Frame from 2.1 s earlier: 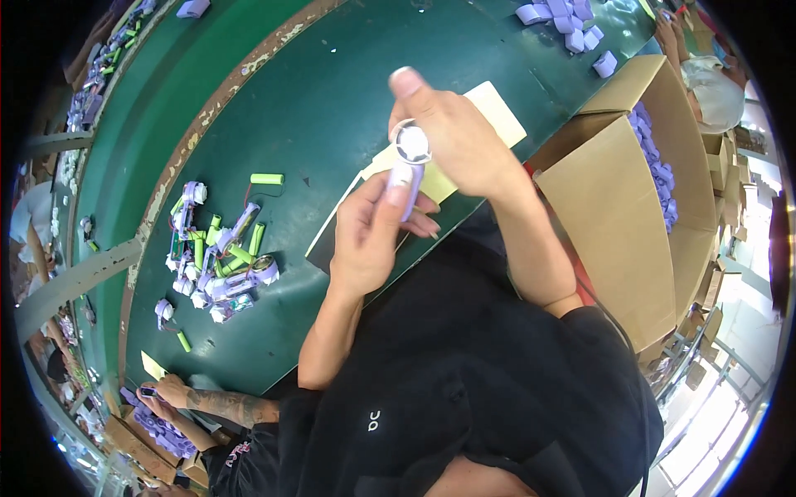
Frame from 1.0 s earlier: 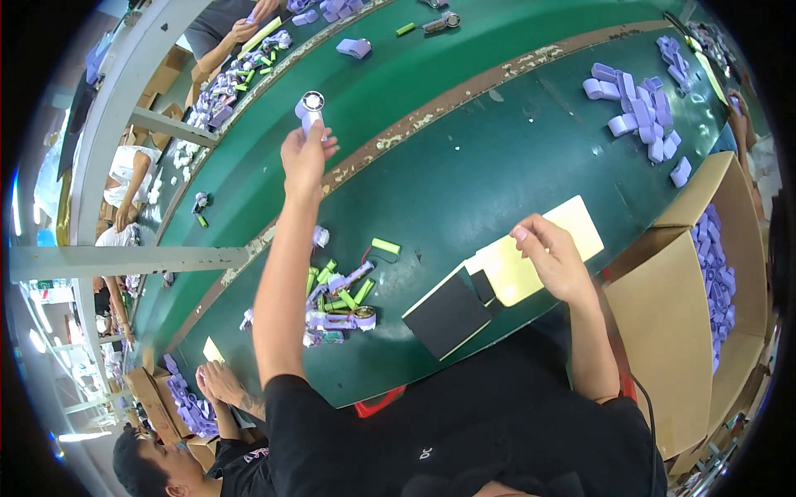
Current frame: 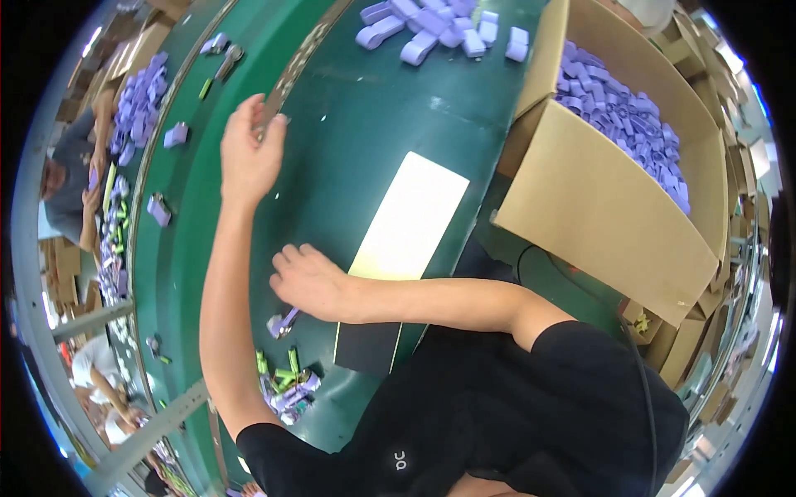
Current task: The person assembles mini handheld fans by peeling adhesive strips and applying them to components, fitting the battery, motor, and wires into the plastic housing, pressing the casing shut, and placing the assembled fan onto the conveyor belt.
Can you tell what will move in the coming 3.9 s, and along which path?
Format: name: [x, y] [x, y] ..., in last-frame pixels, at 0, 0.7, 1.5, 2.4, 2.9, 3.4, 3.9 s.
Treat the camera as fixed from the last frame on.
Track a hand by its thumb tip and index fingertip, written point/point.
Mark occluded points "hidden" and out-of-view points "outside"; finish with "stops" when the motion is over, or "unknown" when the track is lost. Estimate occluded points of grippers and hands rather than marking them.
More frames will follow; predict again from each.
purple fan housing: [379, 31] [370, 55] [309, 307] [310, 298] [317, 288] [321, 273] [324, 282]
fan motor panel with wired green battery: [286, 322] [338, 214] [416, 232] [394, 224] [383, 231] [361, 266] [326, 248]
left hand: [280, 117]/[262, 95] [359, 80]/[351, 66] [316, 307]/[283, 284] [294, 310]/[299, 286] [297, 302]/[310, 273] [301, 284]/[317, 251] [304, 300]/[321, 255]
right hand: [297, 292]/[296, 286] [307, 269]/[298, 254] [425, 216]/[397, 183] [414, 232]/[411, 193] [404, 242]/[382, 209] [374, 250]/[324, 231] [348, 236]/[297, 216]

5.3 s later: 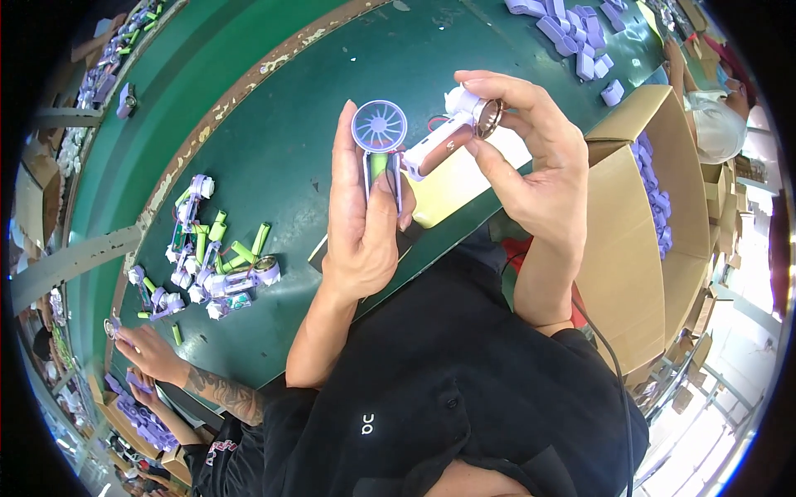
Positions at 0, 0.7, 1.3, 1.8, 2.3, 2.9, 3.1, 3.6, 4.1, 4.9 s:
purple fan housing: [381, 153] [377, 156] [385, 154] [385, 158] [381, 157] [328, 175] [331, 191] [336, 189] [344, 184] [365, 175]
fan motor panel with wired green battery: [451, 132] [425, 148] [424, 155] [425, 162] [437, 150] [359, 169] [362, 179] [363, 177] [374, 178] hidden
black adhesive strip: [394, 210] [394, 210] [394, 210] [394, 210] [394, 210] [394, 210] [394, 210] [392, 215] [410, 220] [375, 203]
left hand: [383, 171]/[353, 106] [372, 195]/[368, 107] [396, 214]/[351, 104] [393, 209]/[345, 106] [388, 182]/[363, 110] [329, 188]/[318, 151] [335, 210]/[328, 165] [343, 208]/[339, 174] [352, 206]/[339, 164] [378, 211]/[348, 153]
right hand: [477, 136]/[474, 87] [432, 171]/[425, 126] [419, 195]/[412, 117] [412, 189]/[414, 111] [439, 166]/[437, 134] [422, 219]/[415, 194] [412, 215]/[402, 189] [398, 214]/[396, 200] [420, 221]/[422, 210] [394, 188]/[397, 183]

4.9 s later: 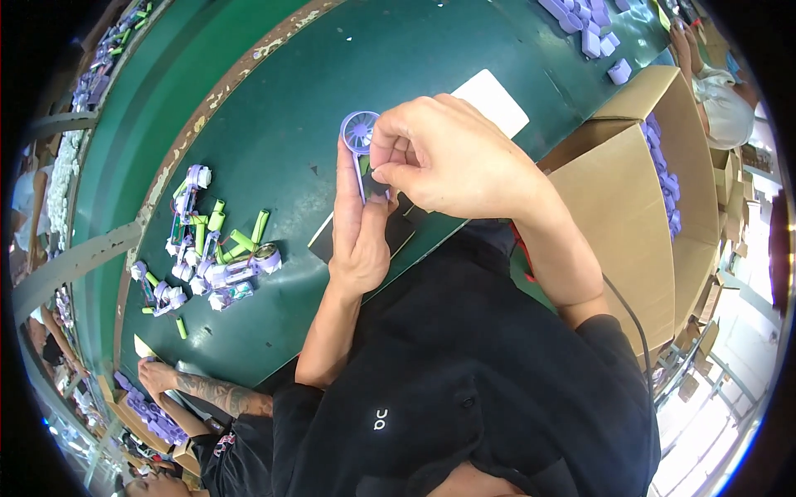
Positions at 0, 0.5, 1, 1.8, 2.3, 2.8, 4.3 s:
fan motor panel with wired green battery: hidden hidden hidden [387, 130] [405, 146] [405, 157] [389, 141]
black adhesive strip: [376, 184] [372, 182] [376, 169] [376, 156] [381, 163] hidden [371, 152]
left hand: [379, 193]/[347, 133] [385, 185]/[345, 131] [382, 180]/[343, 132] [378, 166]/[342, 125] [384, 174]/[365, 124] [378, 169]/[359, 123] [365, 153]/[363, 123]
right hand: [395, 167]/[399, 163] [378, 167]/[384, 164] [388, 160]/[383, 160] [384, 153]/[392, 111] [398, 148]/[407, 89] [377, 155]/[381, 117] [394, 148]/[400, 113]

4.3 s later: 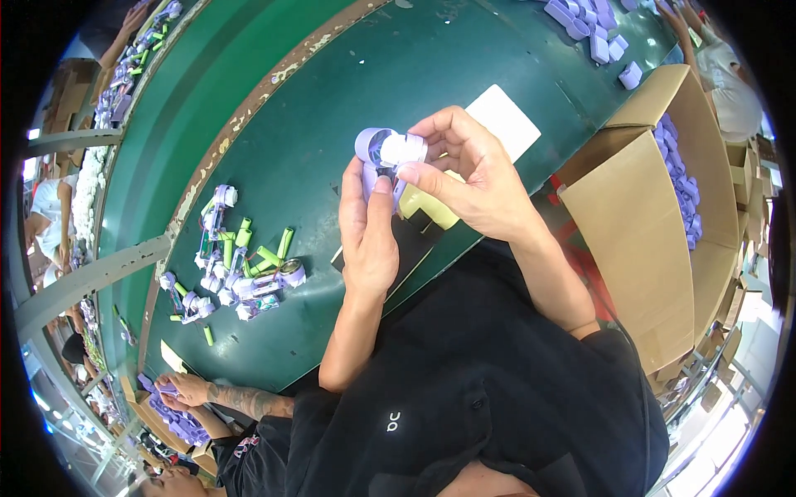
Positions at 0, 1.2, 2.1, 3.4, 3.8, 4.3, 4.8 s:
purple fan housing: [377, 166] [413, 190] [289, 144] hidden [201, 47] stops
fan motor panel with wired green battery: [403, 162] [429, 197] [287, 143] hidden [201, 47] stops
fan motor panel with wired green battery: hidden hidden [217, 202] [217, 202] [267, 171] [349, 132] [456, 172]
left hand: [378, 175]/[377, 145] [426, 203]/[413, 161] [283, 161]/[293, 144] [184, 1]/[174, 8] [163, 17]/[147, 12] outside outside
right hand: [404, 171]/[409, 136] [416, 117]/[409, 145] [453, 104]/[437, 117] [335, 210]/[342, 201] [235, 216]/[226, 209] [365, 159]/[368, 137] [452, 187]/[454, 163]

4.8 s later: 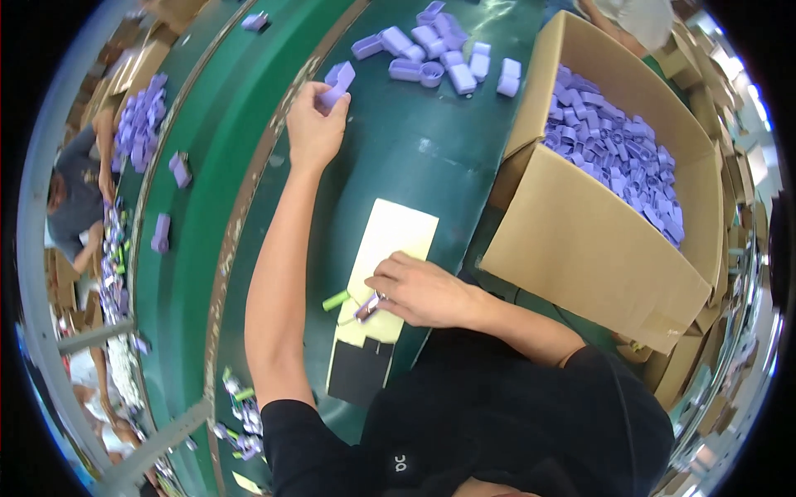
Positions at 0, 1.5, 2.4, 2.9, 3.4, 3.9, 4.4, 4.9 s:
purple fan housing: [336, 86] [294, 339] [297, 355] [299, 352] [298, 348] [295, 353] [301, 355] [308, 332]
fan motor panel with wired green battery: [369, 306] [293, 388] [260, 368] [270, 366] [295, 352] [307, 340] [308, 349] [318, 328]
left hand: [345, 99]/[325, 93] [284, 337]/[296, 309] [310, 368]/[295, 310] [316, 361]/[272, 318] [313, 355]/[279, 316] [301, 364]/[286, 309] [317, 381]/[290, 311] [327, 348]/[286, 314]
right hand: [382, 308]/[375, 287] [317, 342]/[273, 346] [289, 344]/[245, 343] [300, 337]/[261, 343] [320, 324]/[283, 310] [335, 359]/[299, 346] [321, 347]/[312, 341] [317, 328]/[315, 322]

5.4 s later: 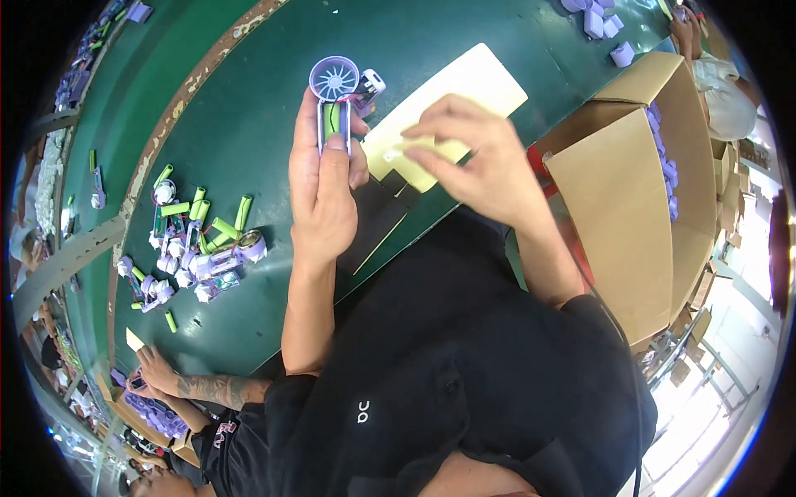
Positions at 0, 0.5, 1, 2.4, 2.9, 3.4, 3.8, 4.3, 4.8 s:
purple fan housing: [333, 103] [334, 115] [341, 112] [341, 109] [338, 100] [346, 104] [365, 110] [350, 108] [343, 114]
fan motor panel with wired green battery: [367, 89] [361, 96] [372, 94] hidden hidden [386, 94] [399, 109] [384, 103] [384, 113]
black adhesive strip: [393, 183] [396, 186] [411, 191] [355, 141] [344, 122] [359, 122] [368, 134] [357, 122] [358, 127]
left hand: [338, 132]/[325, 80] [343, 139]/[311, 96] [346, 138]/[316, 93] [365, 157]/[318, 100] [355, 141]/[310, 90] [367, 139]/[314, 91] [367, 172]/[327, 93] [362, 148]/[315, 92] [341, 147]/[306, 81]
right hand: [416, 153]/[410, 132] [406, 190]/[406, 176] [423, 191]/[427, 178] [374, 130]/[376, 129] [355, 123]/[359, 122] [361, 133]/[363, 101] [405, 94]/[434, 21] [356, 127]/[348, 90] [343, 127]/[342, 77]

